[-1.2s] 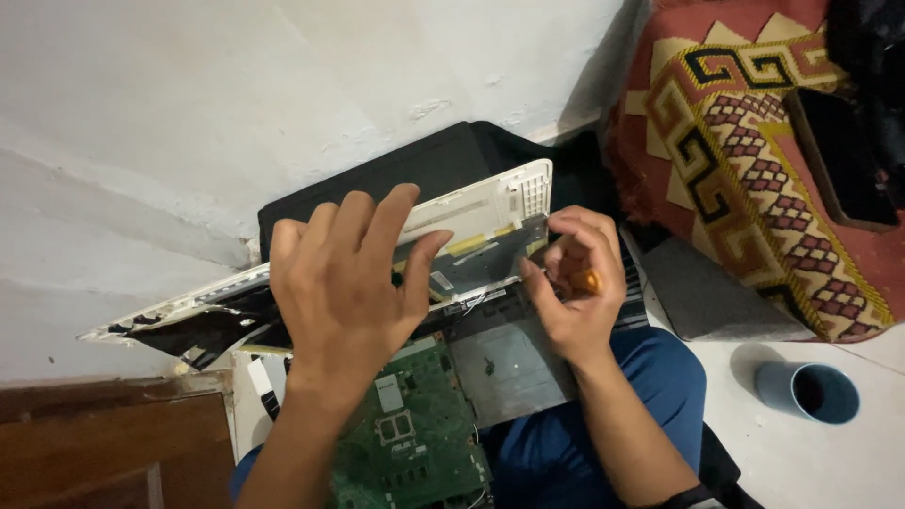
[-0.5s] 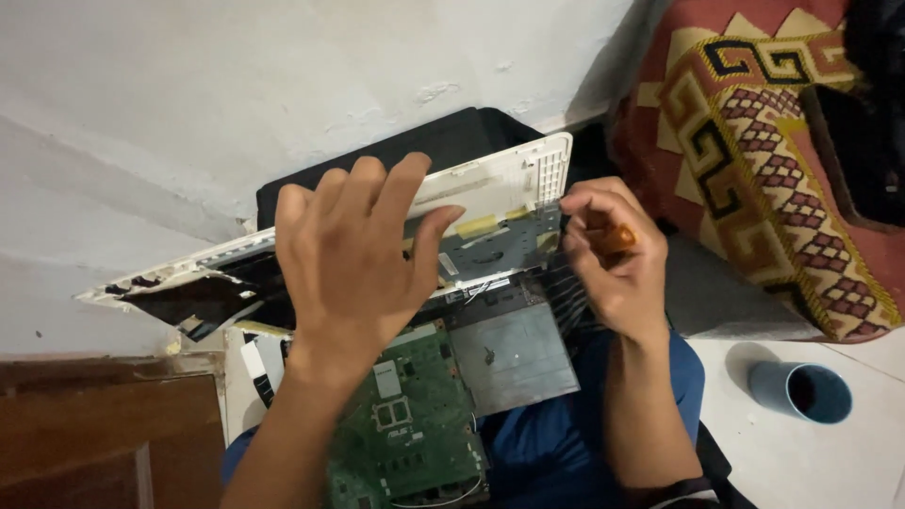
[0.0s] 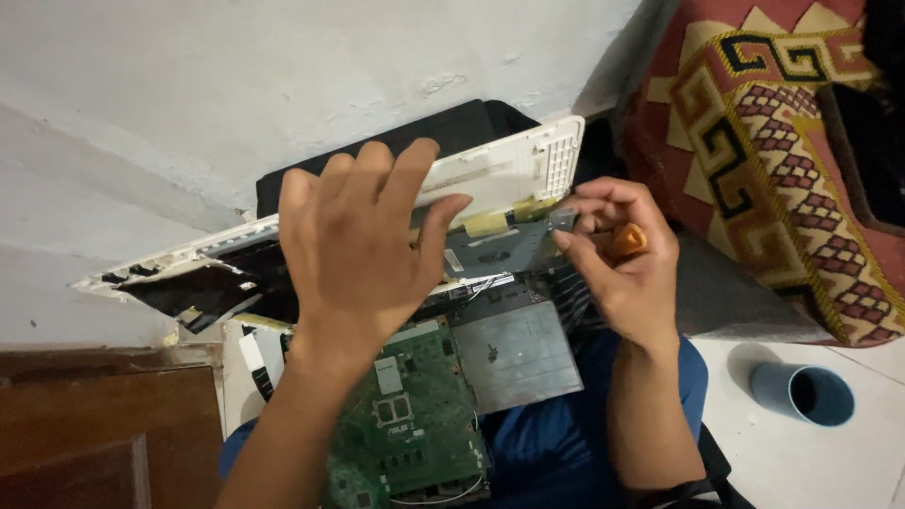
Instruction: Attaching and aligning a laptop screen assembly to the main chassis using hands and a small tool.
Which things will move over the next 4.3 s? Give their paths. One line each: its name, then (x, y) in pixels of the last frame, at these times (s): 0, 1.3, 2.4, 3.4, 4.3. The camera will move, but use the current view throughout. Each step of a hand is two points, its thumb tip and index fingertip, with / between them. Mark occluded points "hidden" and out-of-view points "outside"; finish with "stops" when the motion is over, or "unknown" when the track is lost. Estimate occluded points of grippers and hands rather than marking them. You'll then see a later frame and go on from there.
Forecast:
white laptop top cover: (339, 229) (346, 264) (348, 253) (359, 270) (361, 264)
orange-handled screwdriver: (625, 242) (593, 321) (586, 317) (581, 383) (595, 336)
thin metal plate with yellow tape: (506, 245) (514, 298) (505, 291) (500, 323) (512, 301)
left hand: (458, 186)/(426, 149) (467, 224)/(437, 204) (431, 218)/(439, 198) (435, 242)/(446, 227) (434, 234)/(439, 210)
right hand: (559, 232)/(583, 194) (542, 312)/(601, 331) (530, 305)/(567, 323) (561, 361)/(550, 339) (537, 336)/(556, 324)

